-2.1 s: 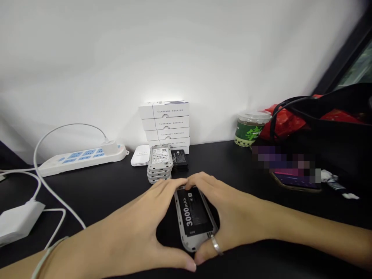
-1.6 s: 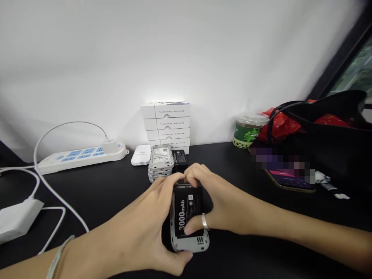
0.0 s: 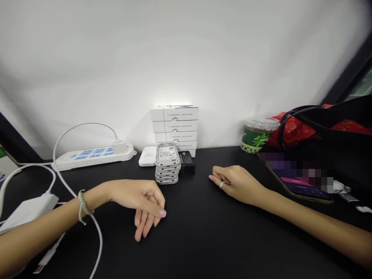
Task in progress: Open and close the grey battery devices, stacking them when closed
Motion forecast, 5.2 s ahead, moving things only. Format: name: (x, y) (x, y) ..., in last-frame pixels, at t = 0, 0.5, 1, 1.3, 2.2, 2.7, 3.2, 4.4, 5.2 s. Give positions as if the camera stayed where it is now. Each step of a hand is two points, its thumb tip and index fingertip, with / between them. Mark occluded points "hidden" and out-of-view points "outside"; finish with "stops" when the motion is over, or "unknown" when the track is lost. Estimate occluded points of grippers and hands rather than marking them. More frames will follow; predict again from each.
grey device shell: (167, 155) (167, 155) (169, 155) (175, 156) (199, 216) (199, 216) (199, 219) (200, 220) (210, 211)
black 3000mAh battery: (187, 158) (187, 158) (187, 158) (187, 158) (187, 158) (187, 160) (202, 189) (200, 204) (210, 207)
left hand: (172, 216)/(154, 226) (174, 217)/(155, 227) (175, 215)/(156, 227) (176, 216)/(155, 226) (197, 261)/(186, 189) (200, 265)/(184, 188) (200, 261)/(184, 191) (197, 254)/(183, 204) (198, 262)/(180, 198)
right hand: (211, 178)/(226, 182) (174, 177)/(178, 152) (168, 174)/(170, 144) (174, 182)/(177, 141) (198, 174)/(198, 158) (188, 173)/(187, 162) (201, 205)/(210, 180) (204, 232)/(191, 184) (219, 248)/(196, 179)

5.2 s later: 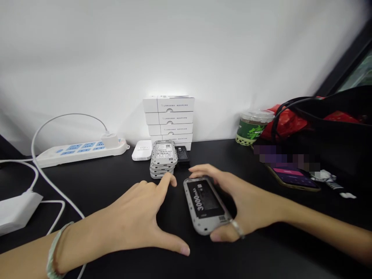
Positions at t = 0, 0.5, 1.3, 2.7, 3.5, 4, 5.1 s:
grey device shell: (206, 204) (201, 160) stops
grey device shell: (164, 153) (164, 153) (164, 157) (189, 215) (190, 215) (191, 216) (220, 158)
black 3000mAh battery: (205, 199) (200, 157) stops
black 3000mAh battery: (182, 154) (182, 154) (182, 154) (184, 155) (192, 174) (190, 210) (219, 156)
left hand: (193, 254)/(175, 192) (191, 256)/(159, 217) (167, 172)/(163, 141) (188, 268)/(176, 179) (189, 263)/(180, 175) (190, 262)/(170, 169) (163, 209)/(150, 189)
right hand: (215, 240)/(192, 171) (203, 175)/(196, 148) (223, 153)/(224, 154) (181, 167)/(174, 141) (190, 194)/(188, 149) (192, 258)/(177, 183) (226, 174)/(216, 147)

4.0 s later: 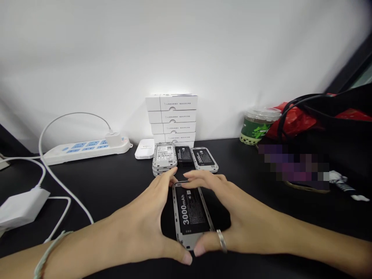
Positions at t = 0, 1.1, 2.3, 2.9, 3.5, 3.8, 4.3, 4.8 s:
grey device shell: (193, 215) (223, 157) stops
grey device shell: (165, 155) (165, 155) (192, 207) (193, 208) (194, 208) (195, 209) (196, 209) (251, 204)
black 3000mAh battery: (192, 209) (222, 155) stops
black 3000mAh battery: (184, 154) (184, 154) (184, 154) (184, 155) (188, 152) (192, 190) (195, 204) (250, 199)
left hand: (192, 261)/(172, 168) (165, 207)/(152, 188) (188, 250)/(187, 171) (198, 259)/(185, 185) (196, 250)/(185, 180) (198, 252)/(184, 176) (199, 254)/(184, 174) (188, 234)/(187, 181)
right hand: (194, 257)/(179, 182) (229, 173)/(219, 145) (235, 175)/(230, 134) (184, 170)/(176, 148) (188, 170)/(181, 131) (193, 218)/(180, 164) (197, 267)/(176, 174) (255, 231)/(236, 170)

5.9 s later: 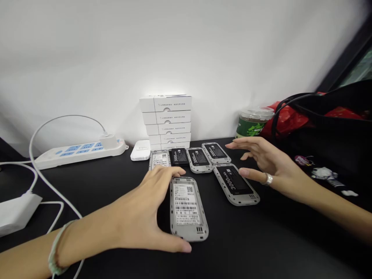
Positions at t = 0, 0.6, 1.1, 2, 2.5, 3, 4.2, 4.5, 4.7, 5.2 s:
grey device shell: (188, 208) (189, 211) (189, 211) (192, 213) (218, 196) stops
grey device shell: (159, 160) (159, 160) (159, 160) (159, 160) (159, 160) (160, 165) (188, 221) (186, 217) (184, 218) (183, 216)
black 3000mAh battery: (179, 157) (179, 157) (181, 157) (191, 208) (217, 192) stops
black 3000mAh battery: hidden hidden hidden (179, 158) (179, 158) (179, 158) (180, 160) (179, 157) (183, 180) (182, 212)
left hand: (187, 248)/(183, 173) (180, 263)/(177, 180) (190, 256)/(178, 181) (187, 262)/(183, 188) (183, 250)/(174, 184) (161, 181)/(158, 149) (178, 278)/(173, 181) (191, 274)/(174, 179) (188, 264)/(169, 169) (186, 265)/(168, 164)
right hand: (236, 170)/(234, 144) (178, 173)/(174, 144) (180, 176)/(176, 138) (200, 257)/(176, 176) (226, 231)/(209, 167) (236, 152)/(235, 144) (181, 173)/(171, 146) (179, 172)/(175, 139) (185, 197)/(179, 155) (190, 261)/(169, 180)

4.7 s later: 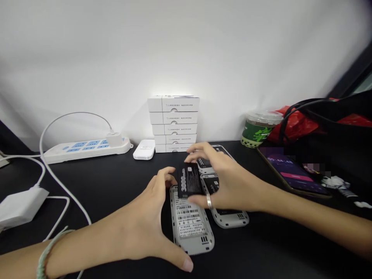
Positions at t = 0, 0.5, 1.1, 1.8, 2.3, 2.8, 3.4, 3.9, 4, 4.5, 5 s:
grey device shell: (226, 209) (226, 209) (226, 209) (226, 209) (226, 209) (226, 209) (223, 200) (203, 219) (194, 215) (191, 212) (190, 210)
grey device shell: (191, 219) (190, 218) (191, 217) (224, 152) stops
black 3000mAh battery: (213, 186) (213, 186) (213, 186) (213, 186) (213, 186) (213, 186) (223, 196) (203, 213) (193, 210) (191, 207) (190, 206)
black 3000mAh battery: (190, 181) (190, 213) (190, 212) (224, 150) stops
left hand: (195, 267)/(175, 169) (193, 268)/(174, 164) (193, 277)/(177, 166) (169, 200)/(170, 193) (177, 208)/(157, 207) (179, 208)/(159, 206) (178, 208)/(158, 207) (181, 241)/(167, 206) (181, 265)/(171, 198) (191, 261)/(179, 193) (192, 253)/(177, 184)
right hand: (192, 198)/(186, 155) (197, 264)/(176, 180) (195, 272)/(173, 181) (226, 161)/(220, 130) unknown

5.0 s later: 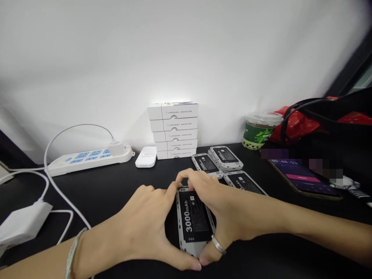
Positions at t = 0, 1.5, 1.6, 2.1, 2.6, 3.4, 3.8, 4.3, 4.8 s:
grey device shell: (206, 164) (206, 164) (206, 167) (199, 228) (197, 230) (199, 230) (200, 233) (197, 230) (182, 203)
grey device shell: (195, 219) (167, 171) stops
black 3000mAh battery: (206, 164) (206, 164) (206, 164) (198, 222) (196, 224) (198, 224) (200, 198) (188, 163) (187, 162)
black 3000mAh battery: (195, 215) (186, 166) (186, 166) (186, 166) (186, 166) (186, 166) (186, 166) hidden hidden
left hand: (200, 266)/(181, 191) (167, 188)/(154, 171) (163, 190)/(148, 178) (199, 277)/(194, 195) outside/(202, 187) outside/(189, 180) outside/(196, 187) outside/(186, 186) (184, 237)/(182, 173)
right hand: (208, 266)/(179, 195) (214, 189)/(209, 162) (214, 187)/(208, 160) outside/(193, 210) (196, 270)/(189, 205) (185, 193)/(192, 203) (203, 200)/(206, 171) (187, 172)/(186, 159) (187, 174)/(189, 169)

